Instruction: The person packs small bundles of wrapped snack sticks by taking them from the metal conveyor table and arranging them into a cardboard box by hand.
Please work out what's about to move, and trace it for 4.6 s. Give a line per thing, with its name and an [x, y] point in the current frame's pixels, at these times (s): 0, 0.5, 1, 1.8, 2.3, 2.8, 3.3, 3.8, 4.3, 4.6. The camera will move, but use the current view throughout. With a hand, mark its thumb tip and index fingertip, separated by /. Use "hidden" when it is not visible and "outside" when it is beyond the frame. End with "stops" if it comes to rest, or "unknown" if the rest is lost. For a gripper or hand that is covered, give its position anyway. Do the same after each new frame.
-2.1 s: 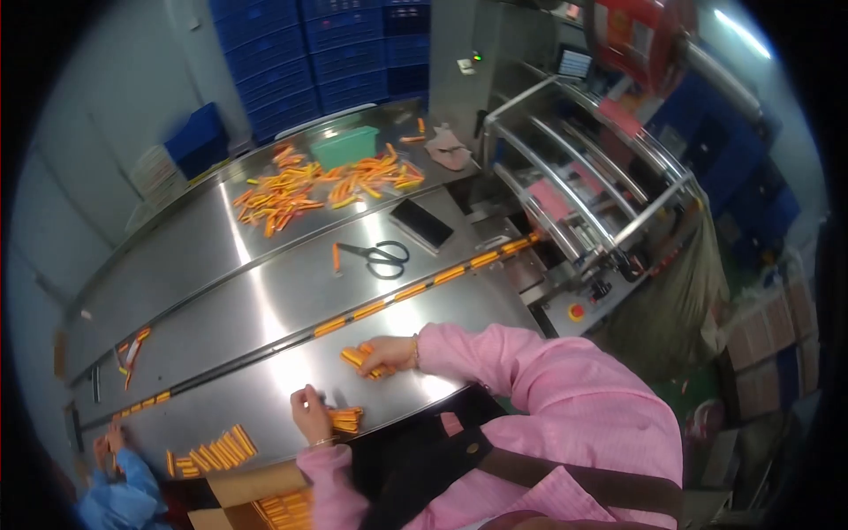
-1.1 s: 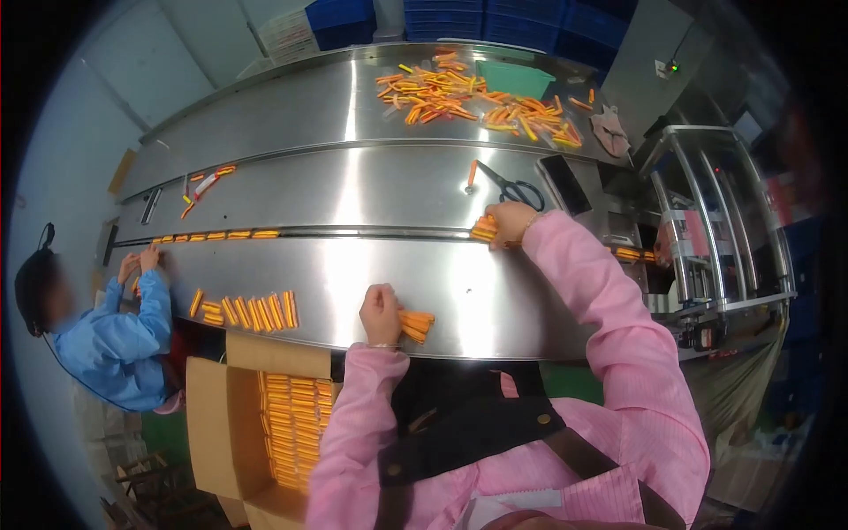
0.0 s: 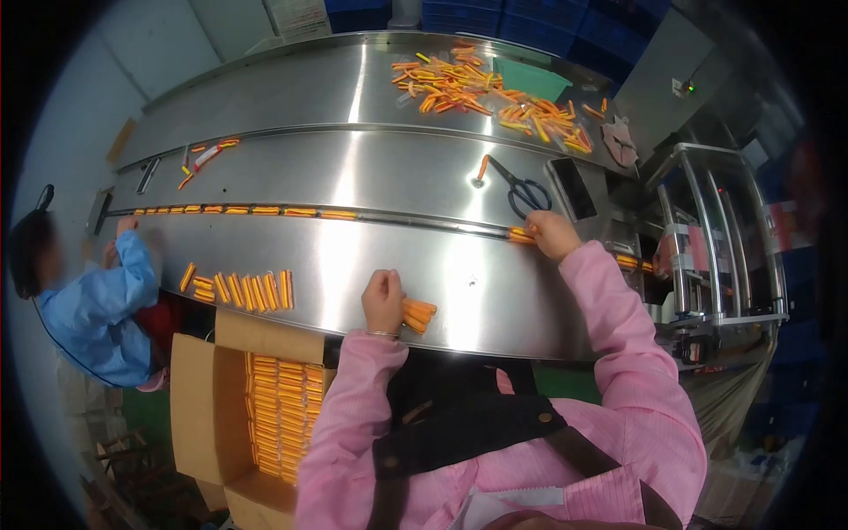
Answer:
bundle of orange wrapped snack sticks: [419, 314] [419, 314] [460, 284] [523, 238] [527, 264] [516, 278] [513, 279] [483, 279] [505, 279] [477, 266]
bundle of orange wrapped snack sticks: hidden hidden hidden hidden hidden [305, 479] [304, 470] [302, 472] [308, 460] hidden
left hand: [394, 272]/[397, 281] [396, 269]/[399, 277] [411, 258]/[415, 268] [268, 398]/[276, 399] [286, 465]/[281, 462] [309, 481]/[298, 474] [311, 477]/[302, 463] [308, 474]/[298, 461] [318, 459]/[314, 445] [364, 402]/[366, 387]
right hand: [531, 231]/[533, 230] [486, 228]/[492, 218] [433, 310]/[433, 285] [520, 251]/[521, 236] [517, 274]/[514, 260] [506, 290]/[506, 276] [502, 292]/[499, 276] [468, 294]/[468, 280] [496, 289]/[499, 276] [478, 275]/[481, 262]

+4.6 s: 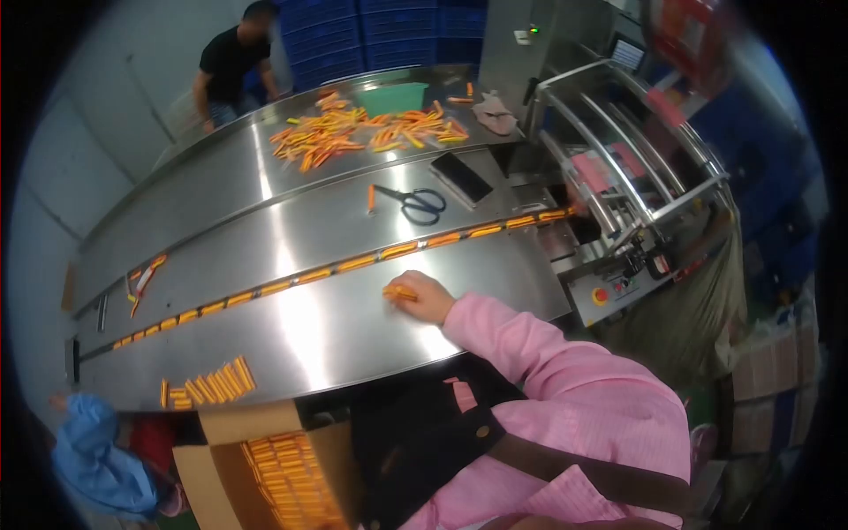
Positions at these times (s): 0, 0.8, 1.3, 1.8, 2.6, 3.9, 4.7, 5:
bundle of orange wrapped snack sticks: [399, 293] [404, 292] [392, 317] [397, 324] [412, 297] [203, 322] [196, 325] [200, 356]
bundle of orange wrapped snack sticks: hidden hidden outside outside outside [291, 511] [290, 505] [312, 511]
left hand: [357, 458]/[354, 443] [344, 435]/[346, 417] outside outside outside outside/[284, 505] [290, 525]/[282, 500] [313, 529]/[305, 507]
right hand: [395, 301]/[393, 288] [401, 303]/[398, 289] [386, 325]/[381, 313] [391, 334]/[387, 322] [404, 311]/[401, 302] [207, 332]/[206, 319] [198, 336]/[197, 319] [203, 358]/[194, 342]

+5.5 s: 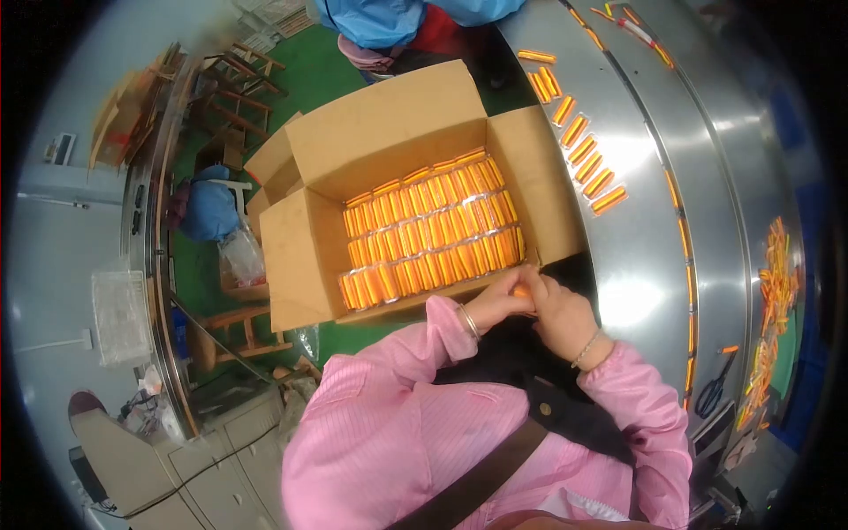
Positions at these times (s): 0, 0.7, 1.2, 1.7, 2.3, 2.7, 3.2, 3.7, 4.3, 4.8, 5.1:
bundle of orange wrapped snack sticks: [525, 290] [590, 326] [717, 287] [711, 275] [714, 277] [711, 276] [727, 320] [722, 253] [707, 267] [710, 336] [705, 362]
handful of orange wrapped snack sticks: hidden hidden hidden hidden [418, 240] [417, 227] [642, 290] [662, 318] [649, 302] stops
left hand: [538, 305]/[543, 284] [434, 266]/[410, 258] [453, 275]/[448, 254] [446, 259]/[433, 256] [447, 246]/[441, 250] [426, 208]/[426, 211] [681, 295]/[673, 286] [686, 323]/[704, 277] [377, 250]/[379, 227] [371, 287]/[372, 267] [373, 284]/[375, 263]
right hand: [534, 322]/[533, 274] [580, 338]/[595, 315] [709, 291]/[724, 279] [714, 285]/[716, 282] [711, 285]/[716, 285] [707, 282]/[712, 278] [720, 325]/[727, 324] [719, 263]/[726, 254] [704, 272]/[711, 263] [701, 333]/[708, 328] [695, 360]/[703, 356]

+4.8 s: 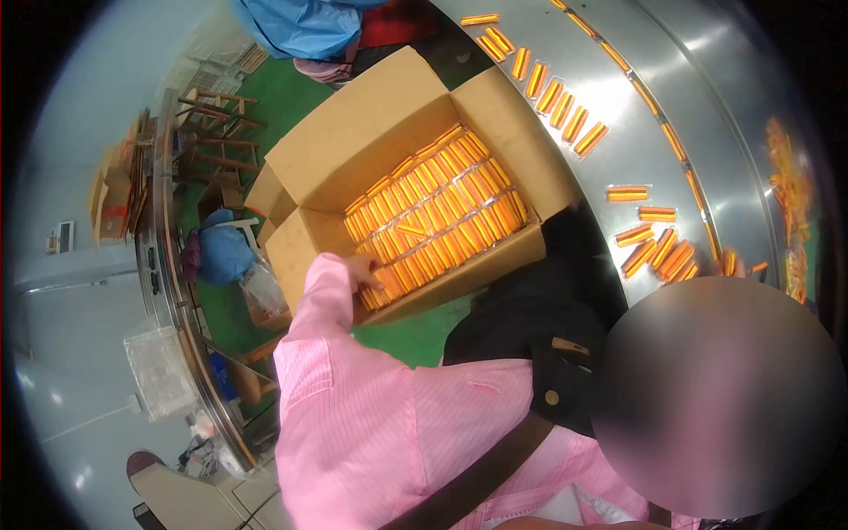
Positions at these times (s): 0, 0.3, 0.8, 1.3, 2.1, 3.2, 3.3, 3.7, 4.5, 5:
bundle of orange wrapped snack sticks: [730, 262] [730, 291] [728, 314] [735, 331] [738, 230] [639, 73] [639, 74] [635, 72] hidden hidden
bundle of orange wrapped snack sticks: [386, 281] [388, 278] [387, 279] [368, 246] [465, 233] [463, 224] [463, 226] [465, 225] [551, 294] [595, 322]
left hand: [383, 290]/[380, 270] [383, 287]/[382, 266] [383, 292]/[392, 271] [362, 255]/[366, 229] [441, 240]/[459, 219] [443, 235]/[462, 213] [443, 238]/[462, 215] [445, 237]/[463, 212] [559, 292]/[557, 282] [409, 261]/[402, 230]
right hand: [719, 261]/[726, 254] [720, 291]/[727, 285] [722, 311]/[730, 305] [729, 319]/[734, 317] [731, 230]/[736, 220] [634, 78]/[646, 76] [635, 78]/[647, 74] [638, 74]/[649, 67] [569, 302]/[567, 283] [588, 335]/[603, 305]

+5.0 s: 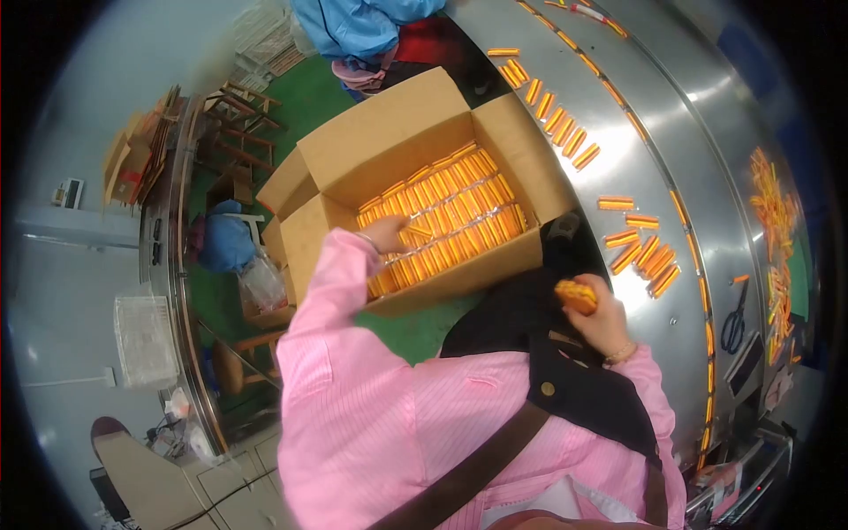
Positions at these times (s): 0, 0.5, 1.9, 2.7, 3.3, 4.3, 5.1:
bundle of orange wrapped snack sticks: [575, 295] [694, 290] [718, 297] [712, 319] [713, 319] [714, 318] [713, 207]
bundle of orange wrapped snack sticks: hidden hidden [378, 256] [436, 247] [428, 231] stops
left hand: [411, 252]/[406, 226] [378, 294]/[381, 276] [376, 261]/[378, 248] [413, 246]/[440, 234] [405, 231]/[424, 219] stops
right hand: [569, 308]/[580, 279] [677, 293]/[691, 282] [705, 291]/[713, 288] [703, 313]/[709, 310] [702, 313]/[709, 311] [705, 313]/[710, 311] [704, 208]/[711, 197]

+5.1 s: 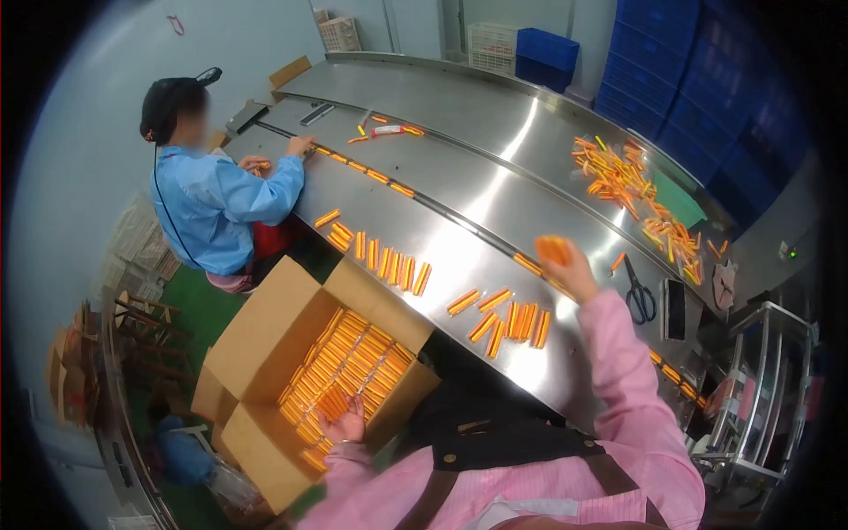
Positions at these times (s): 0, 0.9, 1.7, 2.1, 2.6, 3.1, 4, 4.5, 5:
bundle of orange wrapped snack sticks: [554, 250] [515, 245] [489, 287] [487, 295] [455, 303] [458, 306] [483, 343] [470, 326] [477, 310]
right hand: [545, 260]/[549, 242] [516, 253]/[519, 241] [497, 297]/[488, 284] [500, 300]/[489, 289] [470, 305]/[460, 294] [470, 311]/[465, 300] [489, 334]/[484, 336] [481, 322]/[473, 318] [492, 318]/[478, 305]

